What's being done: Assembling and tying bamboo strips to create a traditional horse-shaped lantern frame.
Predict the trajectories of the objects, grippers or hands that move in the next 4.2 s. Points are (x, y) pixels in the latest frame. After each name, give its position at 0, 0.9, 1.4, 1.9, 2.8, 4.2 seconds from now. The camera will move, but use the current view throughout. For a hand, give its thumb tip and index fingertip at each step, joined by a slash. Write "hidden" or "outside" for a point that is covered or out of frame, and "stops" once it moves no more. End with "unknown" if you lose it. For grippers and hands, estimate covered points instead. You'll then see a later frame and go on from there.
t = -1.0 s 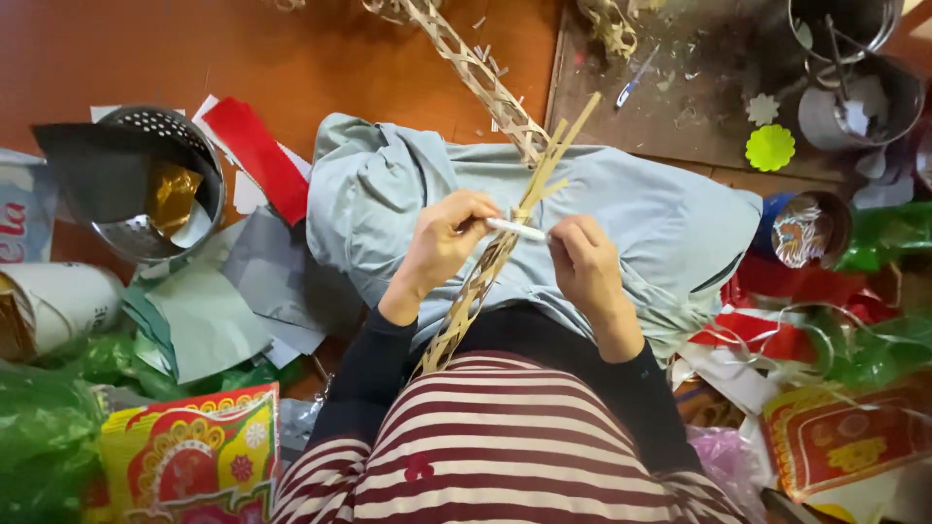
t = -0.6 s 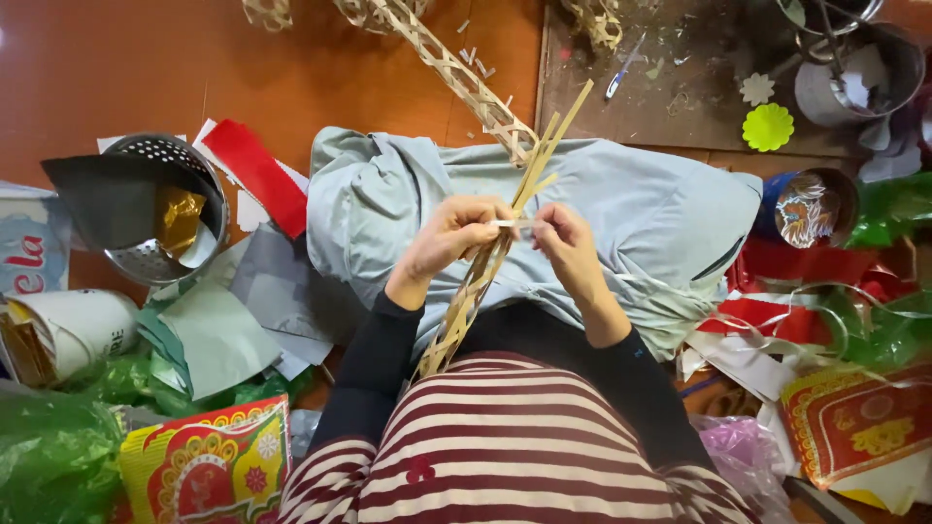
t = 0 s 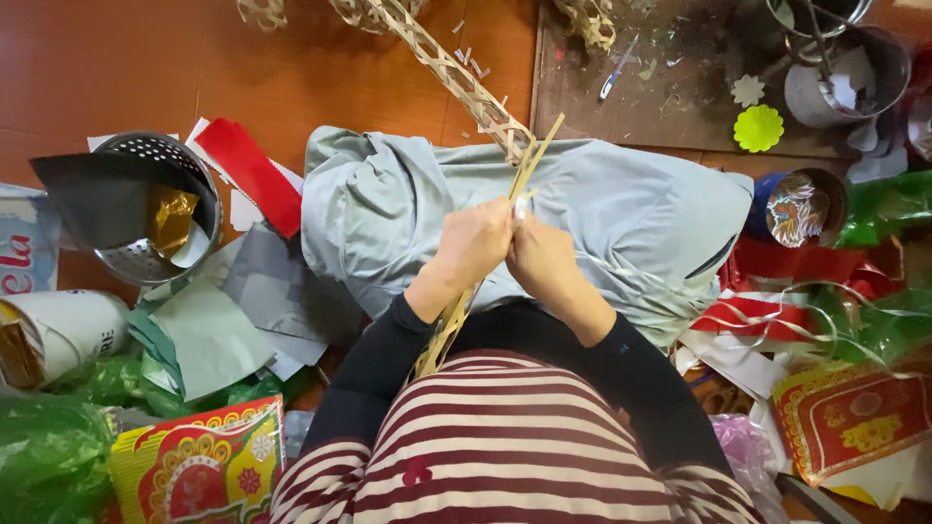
woven bamboo tube: (482, 262) (475, 256) (475, 261) (481, 263) (442, 254) (414, 257)
white tying ribbon: (520, 211) (510, 231) (525, 219) (563, 210) (507, 195) (463, 170)
red-handled scissors: hidden (762, 269) (762, 269) (762, 269) (711, 264) (492, 288)
left hand: (513, 215)/(506, 218) (490, 218)/(496, 208) (491, 230)/(492, 214) (481, 241)/(473, 241) (485, 199)/(511, 171) (462, 193)/(476, 171)
right hand: (505, 228)/(512, 222) (505, 237)/(496, 216) (491, 223)/(487, 226) (538, 221)/(537, 196) (694, 271)/(723, 246) (537, 319)/(488, 311)

